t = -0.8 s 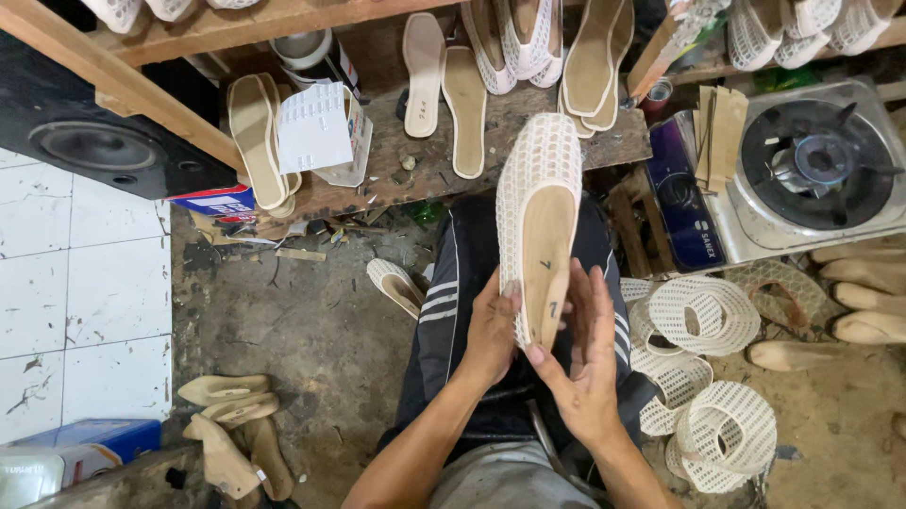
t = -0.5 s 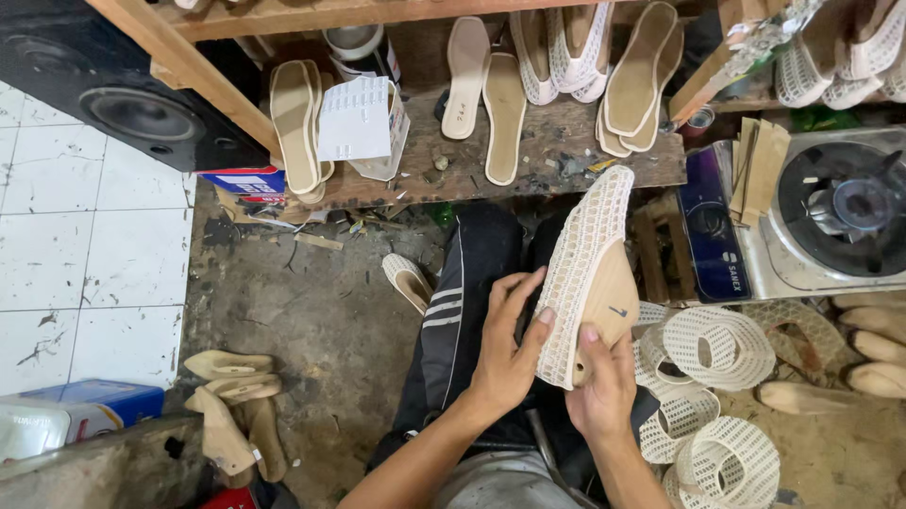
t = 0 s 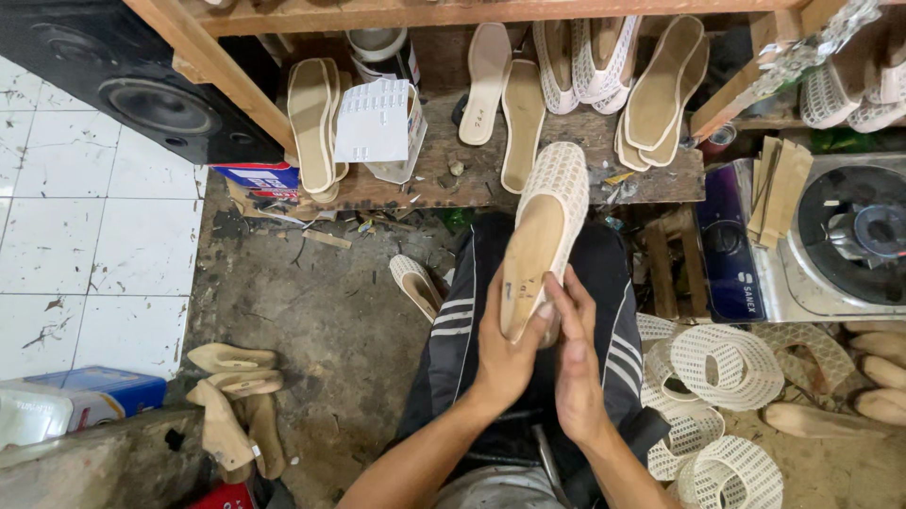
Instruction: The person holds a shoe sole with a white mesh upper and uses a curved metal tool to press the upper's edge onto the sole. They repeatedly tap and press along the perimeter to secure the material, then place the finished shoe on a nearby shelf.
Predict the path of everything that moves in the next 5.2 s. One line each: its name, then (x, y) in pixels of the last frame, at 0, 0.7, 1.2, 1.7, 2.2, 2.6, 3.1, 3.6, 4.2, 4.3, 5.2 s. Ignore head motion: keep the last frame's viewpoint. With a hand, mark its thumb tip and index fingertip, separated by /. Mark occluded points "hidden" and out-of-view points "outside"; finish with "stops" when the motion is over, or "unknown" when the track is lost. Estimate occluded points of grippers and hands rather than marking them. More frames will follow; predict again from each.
white mesh shoe on a wooden last: (542, 238) (453, 38) (456, 92) stops
white mesh shoe on a wooden last: (416, 286) (416, 286) (416, 286) (416, 286) (427, 273) (421, 260) (433, 288) (480, 182) (494, 75) stops
pale beige insole: (484, 82) (484, 82) (493, 62) hidden hidden hidden hidden hidden hidden hidden hidden
tan insole with white edging: (521, 124) (521, 124) (521, 124) (535, 132) (527, 146) (527, 146) (527, 146) (527, 146) (531, 141) (527, 152) (527, 152)
left hand: (544, 311)/(515, 262) (479, 43)/(449, 9) (514, 85)/(504, 57) (542, 128)/(506, 83) (436, 274)/(430, 272) (432, 251)/(422, 263) (421, 298)/(413, 302) (478, 228)/(461, 194) (566, 176)/(569, 131) (581, 249)/(586, 219) (622, 508)/(662, 494)
right hand: (578, 340)/(556, 278) (607, 284)/(603, 271) (608, 289)/(603, 279) (612, 299)/(607, 290) (622, 302)/(620, 294) (613, 274)/(610, 270) (613, 286)/(610, 286) (607, 310)/(603, 303) (637, 311)/(629, 302) (666, 322)/(658, 312) (755, 459)/(747, 449)

